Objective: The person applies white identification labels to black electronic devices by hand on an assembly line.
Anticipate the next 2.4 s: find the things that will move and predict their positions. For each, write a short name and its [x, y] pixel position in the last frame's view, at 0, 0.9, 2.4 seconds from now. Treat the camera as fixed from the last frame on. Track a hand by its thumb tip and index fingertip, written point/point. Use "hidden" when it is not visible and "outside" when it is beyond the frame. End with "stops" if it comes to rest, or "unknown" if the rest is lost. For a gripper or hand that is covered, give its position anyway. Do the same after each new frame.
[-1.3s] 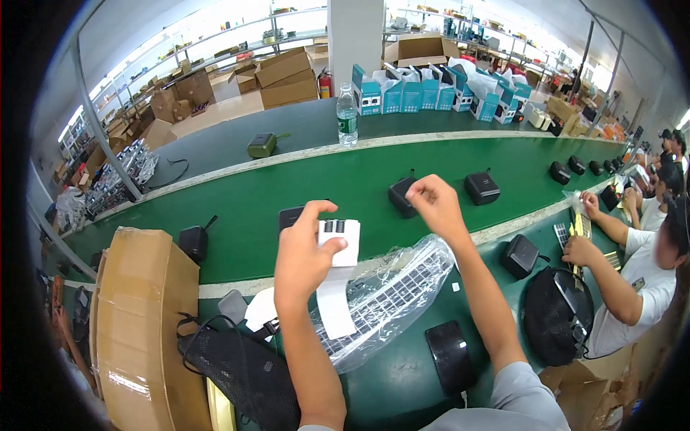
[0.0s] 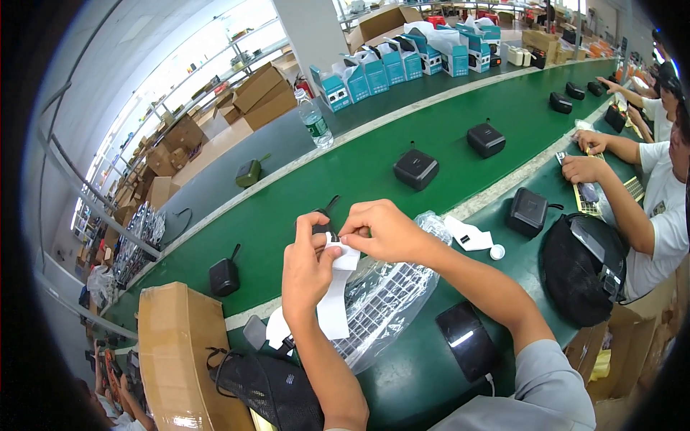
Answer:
white label backing strip: [335, 287] [337, 286] [314, 287]
small identification label: [334, 237] [347, 220] [363, 188]
left hand: [337, 249]/[323, 222] [345, 252]/[340, 235] [305, 263]/[302, 252]
right hand: [347, 241]/[347, 238] [357, 219]/[354, 216] [361, 185]/[370, 186]

